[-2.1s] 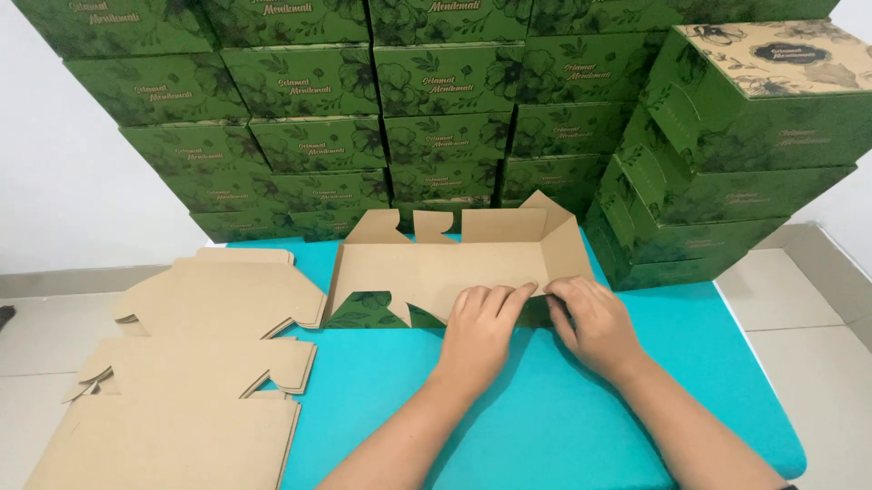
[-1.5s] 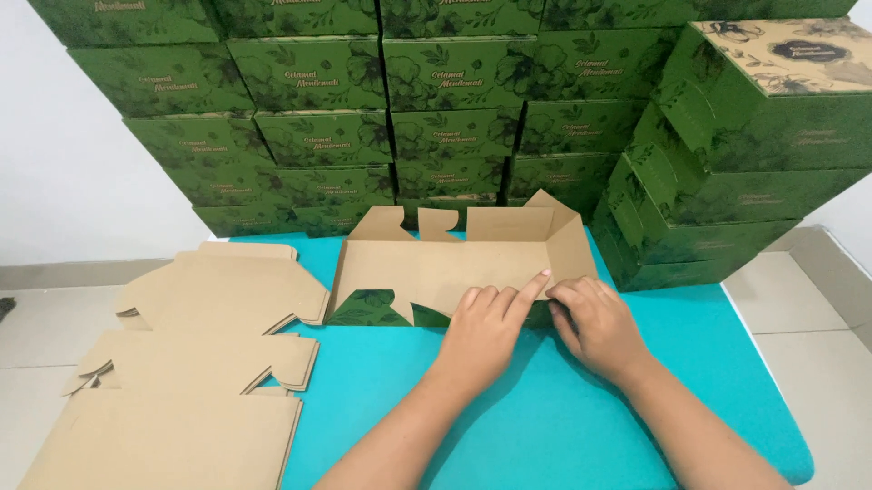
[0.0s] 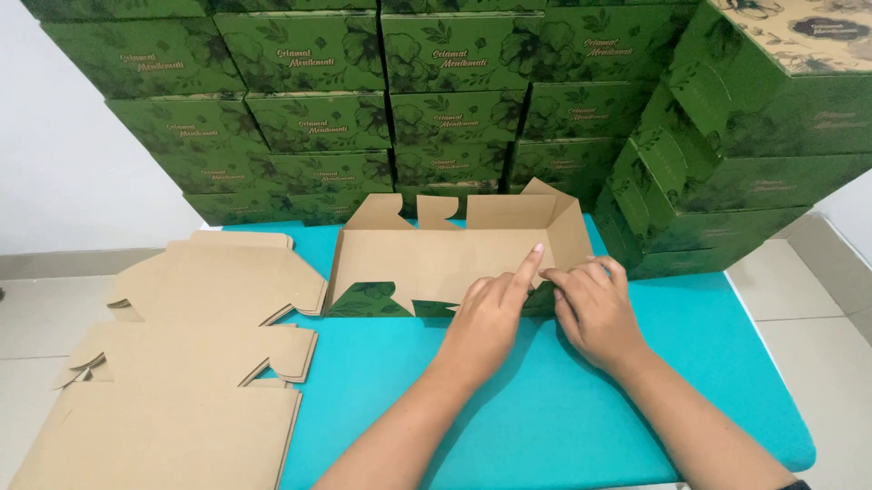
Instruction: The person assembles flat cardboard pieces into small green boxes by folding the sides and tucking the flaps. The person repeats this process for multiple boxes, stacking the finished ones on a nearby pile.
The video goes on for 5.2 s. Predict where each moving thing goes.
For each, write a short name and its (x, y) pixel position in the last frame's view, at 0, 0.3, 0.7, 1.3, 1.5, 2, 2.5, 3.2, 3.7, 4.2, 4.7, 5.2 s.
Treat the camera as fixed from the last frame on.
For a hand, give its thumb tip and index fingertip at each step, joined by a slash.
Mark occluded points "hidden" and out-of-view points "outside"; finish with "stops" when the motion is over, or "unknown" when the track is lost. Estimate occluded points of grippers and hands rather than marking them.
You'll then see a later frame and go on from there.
green floral cardboard box: (456, 259) (456, 259) (462, 257) (480, 248) (481, 250) (483, 253) (491, 253) (491, 254) (486, 249) (537, 294) (551, 312) (513, 306)
left hand: (515, 292)/(537, 248) (518, 294)/(534, 248) (489, 286)/(492, 241) (458, 284)/(465, 229) (461, 266)/(447, 220) (487, 281)/(498, 234) (508, 281)/(531, 259) (514, 286)/(535, 253) (525, 300)/(548, 273) (470, 291)/(485, 311) (449, 274)/(467, 294) (396, 238)/(405, 238)
right hand: (558, 287)/(546, 273) (541, 298)/(539, 283) (541, 295)/(546, 264) (560, 282)/(574, 255) (561, 282)/(576, 259) (556, 289)/(567, 269) (556, 292)/(548, 280) (554, 298)/(548, 290) (568, 292)/(561, 284) (621, 270)/(604, 232) (609, 289)/(580, 282) (561, 302)/(556, 285)

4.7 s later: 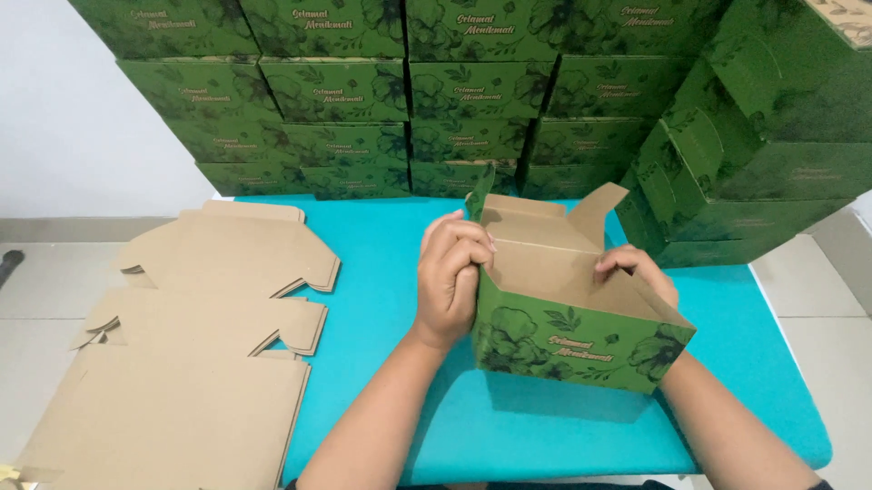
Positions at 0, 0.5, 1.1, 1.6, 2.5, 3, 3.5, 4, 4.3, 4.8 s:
green floral cardboard box: (572, 299) (531, 292) (516, 272) (541, 248) (549, 247) (538, 247) stops
left hand: (469, 255)/(486, 277) (417, 215)/(426, 216) (531, 294)/(519, 281) (482, 246)/(480, 232) (491, 313)/(493, 292) (482, 305)/(481, 285) (481, 291)/(481, 282) (487, 292)/(487, 293) (487, 291)/(487, 290) (489, 277)/(485, 279)
right hand: (634, 279)/(602, 271) (582, 290)/(578, 273) (563, 299)/(560, 282) (535, 312)/(522, 302) (547, 290)/(546, 281) (544, 296)/(520, 276) stops

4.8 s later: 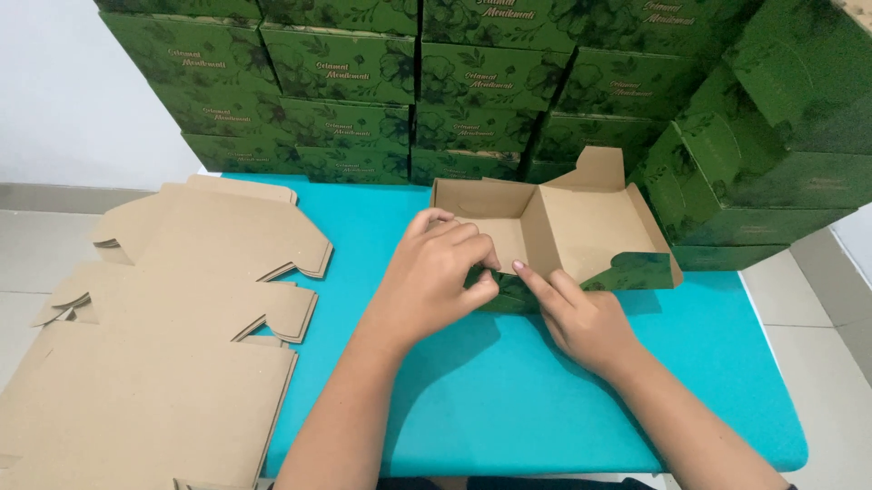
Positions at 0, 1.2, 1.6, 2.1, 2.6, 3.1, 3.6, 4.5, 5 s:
green floral cardboard box: (540, 241) (513, 273) (515, 284) (514, 273) (544, 265) (521, 252) (536, 267) (552, 275) (552, 278)
left hand: (489, 270)/(485, 271) (381, 164)/(397, 175) (473, 231)/(481, 225) (463, 219)/(473, 204) (470, 232)/(473, 214) (450, 219)/(452, 193) (475, 227)/(475, 205) (467, 229)/(482, 221) (473, 227)/(491, 216)
right hand: (546, 297)/(518, 265) (541, 336)/(558, 327) (563, 321)/(566, 325) (565, 309)/(550, 277) (616, 287)/(636, 266) (628, 268)/(633, 219) (629, 260)/(628, 230) (655, 267)/(642, 239) (654, 283)/(665, 220)

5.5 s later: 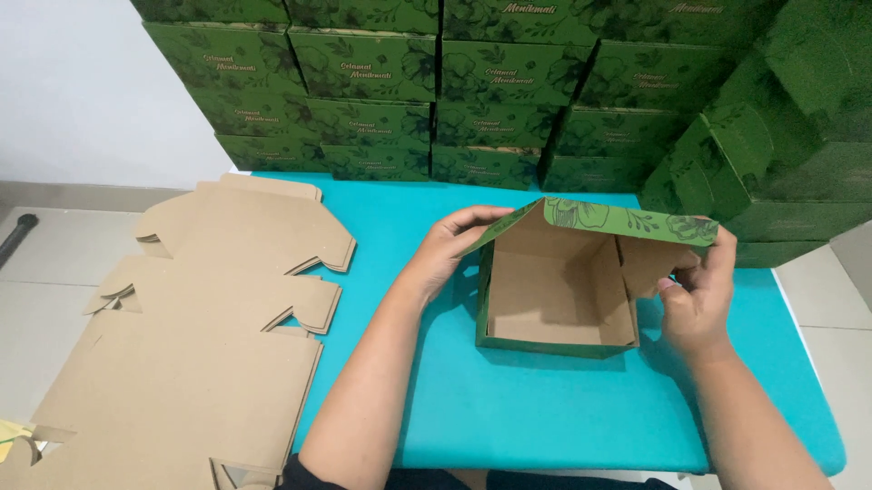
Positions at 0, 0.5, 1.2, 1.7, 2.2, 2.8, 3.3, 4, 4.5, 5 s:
green floral cardboard box: (570, 279) (576, 280) (589, 275) (585, 269) (584, 269) (584, 266) (581, 268) (576, 261) (561, 250) (557, 248)
left hand: (494, 224)/(510, 213) (488, 227)/(508, 205) (545, 293)/(533, 205) (490, 223)/(506, 192) (493, 232)/(512, 196) (493, 228)/(511, 194) (512, 247)/(520, 189) (508, 237)/(515, 180) (497, 250)/(502, 179) (515, 255)/(518, 238)
right hand: (666, 276)/(689, 228) (671, 267)/(688, 226) (697, 261)/(713, 222) (675, 262)/(683, 232) (674, 264)/(685, 232) (674, 272)/(679, 234) (661, 265)/(662, 225) (675, 251)/(650, 224) (641, 260)/(629, 223) (620, 270)/(608, 249)

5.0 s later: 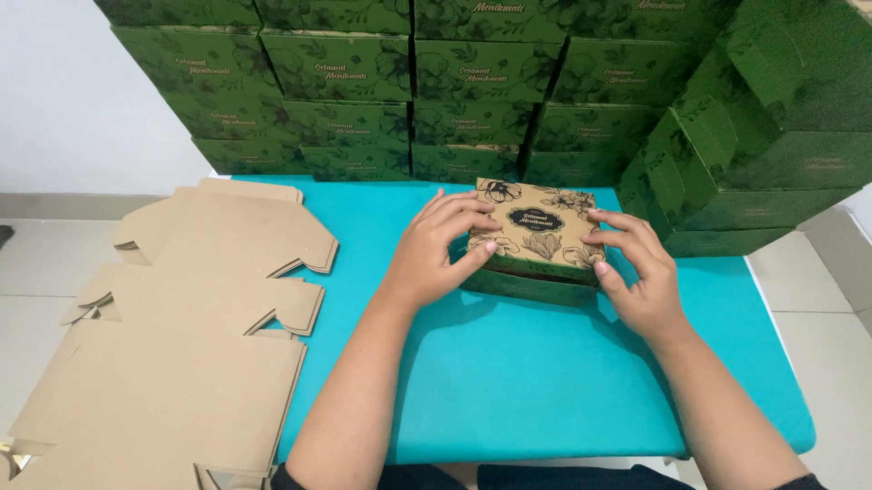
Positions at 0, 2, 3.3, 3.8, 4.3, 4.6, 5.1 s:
green floral cardboard box: (535, 241) outside hidden hidden hidden outside outside
flat die-cut cardboard box blank: (183, 324) (183, 324) (153, 381) (136, 393) (381, 392) (498, 354) (506, 338)
left hand: (495, 249)/(498, 232) outside outside outside outside outside outside/(511, 408)
right hand: (597, 261)/(586, 241) outside outside outside outside outside/(666, 484) (523, 482)/(526, 423)

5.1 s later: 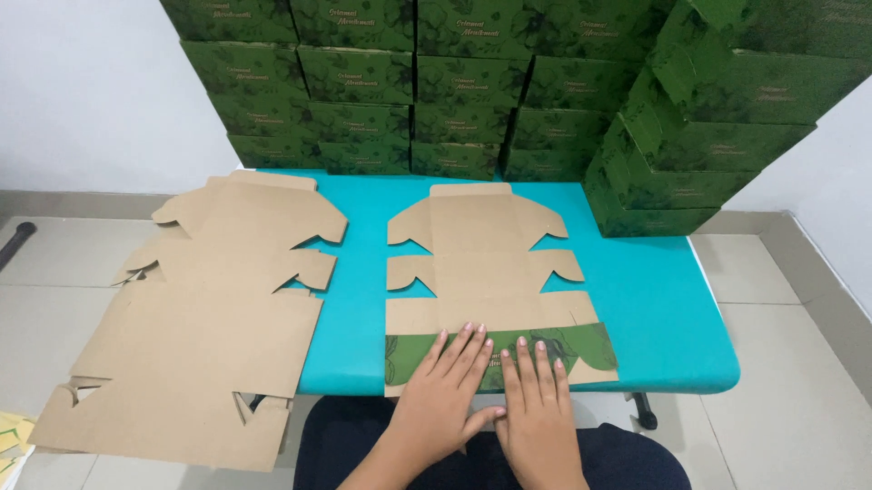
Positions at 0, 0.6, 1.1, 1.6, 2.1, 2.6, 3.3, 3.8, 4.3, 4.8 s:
flat die-cut cardboard box blank: (488, 289) (489, 292) (488, 294) (491, 298) (480, 320) (491, 304) (494, 297) (496, 300) (499, 300) (511, 295)
left hand: (506, 410)/(492, 340) (462, 393)/(486, 350) (465, 394)/(489, 352) (465, 393)/(489, 352) (504, 452)/(519, 434) (531, 397)/(511, 317) (530, 399)/(511, 313) (529, 399)/(512, 314) (530, 396)/(512, 314) (535, 396)/(515, 308)
right hand: (503, 405)/(504, 353) (500, 403)/(498, 363) (541, 398)/(559, 345) (523, 397)/(508, 351) (576, 404)/(547, 381) (525, 296)/(506, 268) (520, 337)/(524, 301) (516, 339)/(522, 302) (515, 340)/(523, 303) (531, 339)/(518, 306)

